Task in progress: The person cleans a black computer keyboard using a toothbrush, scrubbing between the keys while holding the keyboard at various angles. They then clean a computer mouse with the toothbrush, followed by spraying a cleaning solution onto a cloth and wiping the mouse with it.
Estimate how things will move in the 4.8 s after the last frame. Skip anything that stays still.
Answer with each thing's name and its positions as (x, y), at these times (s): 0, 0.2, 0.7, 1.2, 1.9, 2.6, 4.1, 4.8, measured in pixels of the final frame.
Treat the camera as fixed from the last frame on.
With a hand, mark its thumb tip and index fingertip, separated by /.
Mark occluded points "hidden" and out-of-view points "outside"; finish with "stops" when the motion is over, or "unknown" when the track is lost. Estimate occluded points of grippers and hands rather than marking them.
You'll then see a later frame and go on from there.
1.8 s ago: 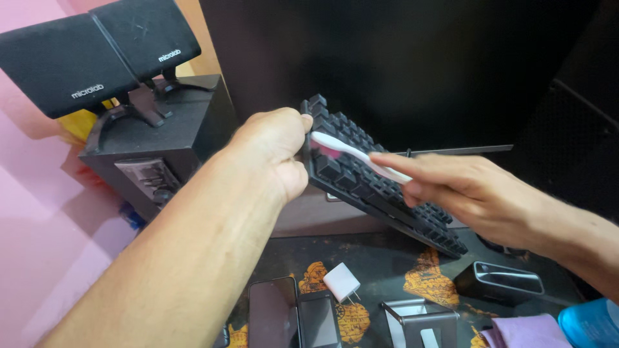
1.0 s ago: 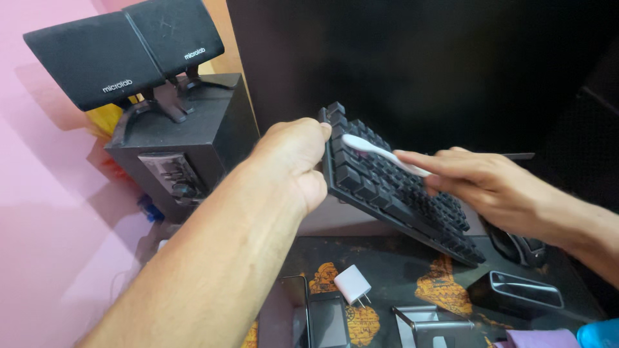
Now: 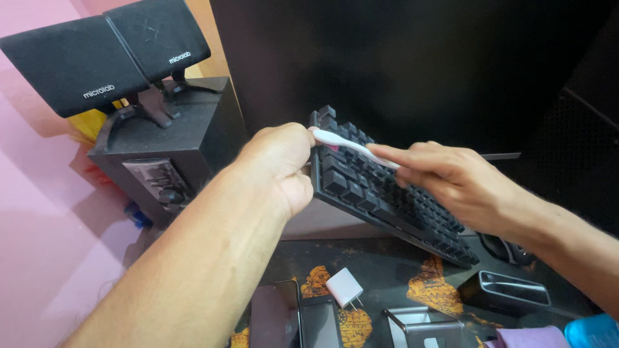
black computer keyboard: (390, 193) (393, 195) (391, 197) (391, 199) (374, 209) stops
white and pink toothbrush: (382, 160) (411, 167) (415, 173) (412, 158) (406, 167) (348, 242) (376, 278) (375, 276)
left hand: (312, 127)/(326, 131) (313, 130)/(325, 132) (309, 135)/(324, 140) (309, 141)/(326, 145) (280, 166)/(300, 169) (281, 171)/(297, 171) (290, 167)/(303, 166) (286, 166)/(294, 164)
right hand: (405, 174)/(374, 145) (421, 180)/(395, 155) (424, 183)/(396, 156) (425, 169)/(395, 142) (422, 182)/(398, 155) (356, 269)/(347, 224) (391, 308)/(378, 263) (387, 315)/(386, 267)

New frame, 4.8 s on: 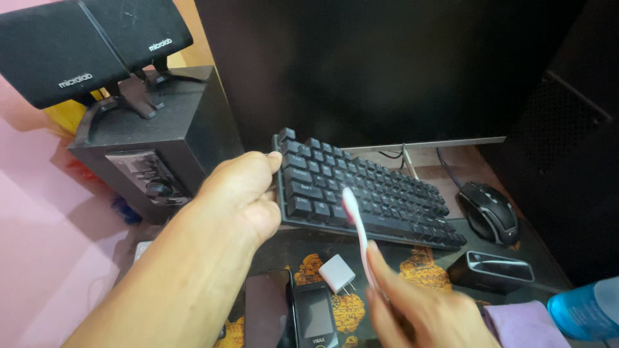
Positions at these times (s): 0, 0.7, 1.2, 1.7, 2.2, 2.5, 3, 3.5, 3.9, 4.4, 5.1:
black computer keyboard: (369, 193) (379, 185) (377, 173) (377, 204) (362, 223) (346, 220) (331, 213) (331, 210) (331, 203) (331, 206) (333, 213)
white and pink toothbrush: (368, 259) (392, 239) (402, 192) (423, 223) (432, 239) (373, 236) (363, 228) (402, 224) (338, 212) (403, 212) (416, 214)
left hand: (275, 154)/(283, 152) (296, 130)/(307, 126) (313, 122)/(333, 116) (279, 157)/(302, 166) (247, 198)/(269, 204) (234, 190)/(256, 199) (222, 181)/(247, 189) (218, 175)/(248, 179) (225, 167)/(255, 173) (222, 165)/(253, 174) (219, 181)/(248, 183)
right hand: (380, 297)/(378, 251) (391, 258)/(397, 225) (400, 197)/(401, 177) (437, 239)/(406, 217) (446, 250)/(424, 240) (388, 245)/(364, 230) (370, 236)/(351, 225) (410, 233)/(391, 222) (353, 224)/(328, 203) (413, 226)/(396, 209) (429, 225)/(416, 213)

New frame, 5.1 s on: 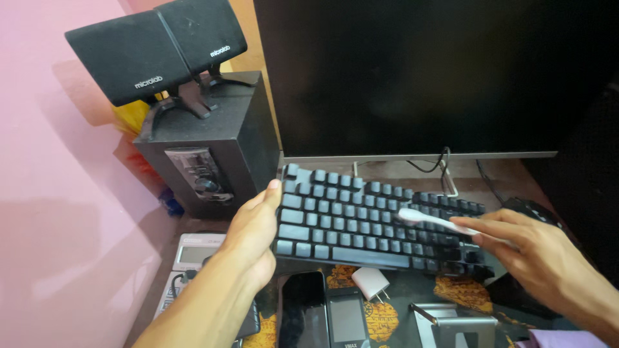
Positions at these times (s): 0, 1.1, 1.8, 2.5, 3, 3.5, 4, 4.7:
black computer keyboard: (381, 222) (388, 246) (376, 263) (355, 265) (350, 269) (359, 266) (374, 262) (368, 268)
white and pink toothbrush: (462, 229) (397, 268) (397, 265) (381, 298) (371, 295) (376, 272) (398, 248) (406, 253)
left hand: (274, 184)/(298, 187) (253, 249)/(277, 246) (254, 245)/(278, 237) (250, 234)/(276, 228) (249, 230)/(275, 224) (261, 227)/(291, 227) (275, 209)/(307, 213) (269, 216)/(299, 219)
right hand: (476, 241)/(461, 227) (410, 291)/(384, 243) (403, 289)/(398, 244) (381, 318)/(388, 277) (360, 303)/(381, 264) (370, 280)/(389, 247) (390, 253)/(409, 223) (400, 257)/(412, 228)

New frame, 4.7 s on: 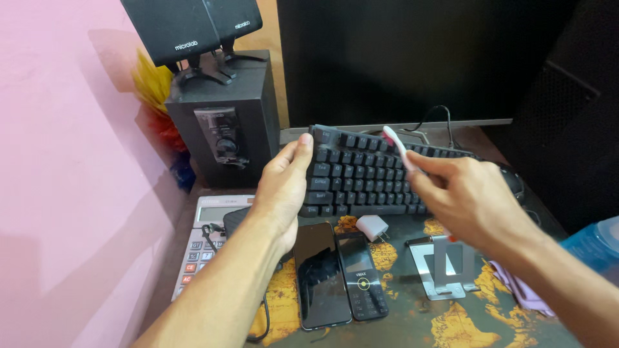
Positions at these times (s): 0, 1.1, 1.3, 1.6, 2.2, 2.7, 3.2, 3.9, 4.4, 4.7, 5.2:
black computer keyboard: (387, 177) (389, 180) (388, 179) (388, 180) (395, 180) (389, 183) (389, 180) (370, 184) (361, 183) stops
white and pink toothbrush: (413, 172) (471, 173) (482, 171) (491, 168) (516, 157) (476, 155) (475, 154) (462, 154) (486, 156) (457, 153) (425, 151)
left hand: (306, 139)/(328, 145) (301, 146)/(322, 152) (300, 146)/(321, 152) (298, 151)/(318, 152) (301, 153)/(321, 153) (293, 157)/(312, 155) (293, 147)/(311, 153) (272, 149)/(288, 161) (262, 146)/(277, 156) stops
right hand: (410, 171)/(415, 156) (472, 178)/(470, 173) (478, 171)/(478, 168) (487, 171)/(485, 164) (535, 169)/(516, 157) (489, 164)/(476, 155) (488, 163)/(466, 151) (478, 160)/(462, 152) (499, 165)/(479, 154) (477, 160)/(452, 150) (438, 155)/(419, 148)

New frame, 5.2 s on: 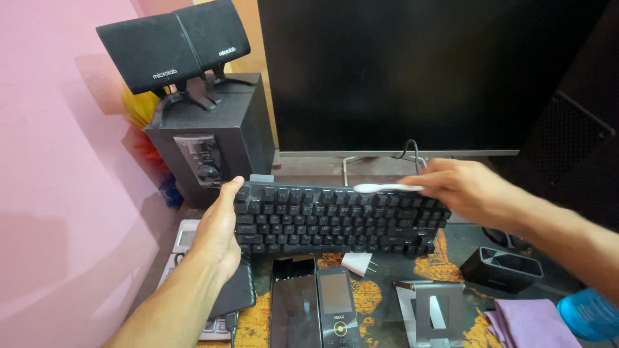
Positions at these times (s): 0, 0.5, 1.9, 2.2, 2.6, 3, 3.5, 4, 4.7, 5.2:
white and pink toothbrush: (408, 188) (418, 183) (404, 121) (396, 158) (382, 166) (391, 165) (416, 125) (454, 189) (473, 217) (444, 236)
left hand: (239, 181)/(255, 189) (241, 179)/(257, 186) (242, 180)/(258, 187) (241, 180)/(257, 188) (240, 181)/(256, 188) (250, 179)/(265, 183) (254, 180)/(267, 184) (251, 183)/(264, 190) (243, 183)/(260, 199) (247, 178)/(261, 202)
right hand: (421, 193)/(403, 184) (435, 189)/(413, 180) (420, 107)/(403, 117) (409, 147)/(393, 160) (391, 154)/(378, 174) (398, 158)/(387, 171) (440, 120)/(417, 120) (464, 195)/(450, 179) (471, 218)/(463, 212) (435, 230)/(442, 231)

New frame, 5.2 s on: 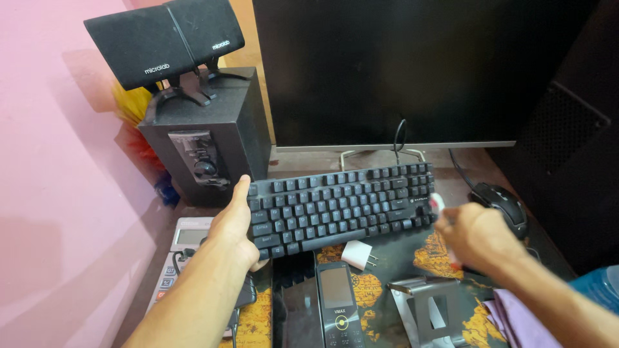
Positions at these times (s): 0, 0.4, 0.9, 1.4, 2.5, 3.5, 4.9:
black computer keyboard: (343, 207) (341, 202) (347, 201) (348, 177) (381, 161) (353, 149) (323, 210)
white and pink toothbrush: (445, 227) (468, 222) (451, 218) (512, 139) (593, 83) (576, 96) (575, 159)
left hand: (244, 175)/(259, 199) (282, 191)/(266, 187) (246, 198)/(259, 203) (226, 184)/(251, 188) (235, 210)/(269, 209) (249, 279)/(287, 256) (178, 278)/(206, 254)
right hand: (436, 221)/(443, 223) (468, 222)/(468, 216) (458, 233)/(441, 199) (538, 155)/(505, 136) (616, 98)/(588, 85) (592, 130)/(570, 83) (599, 175)/(571, 166)

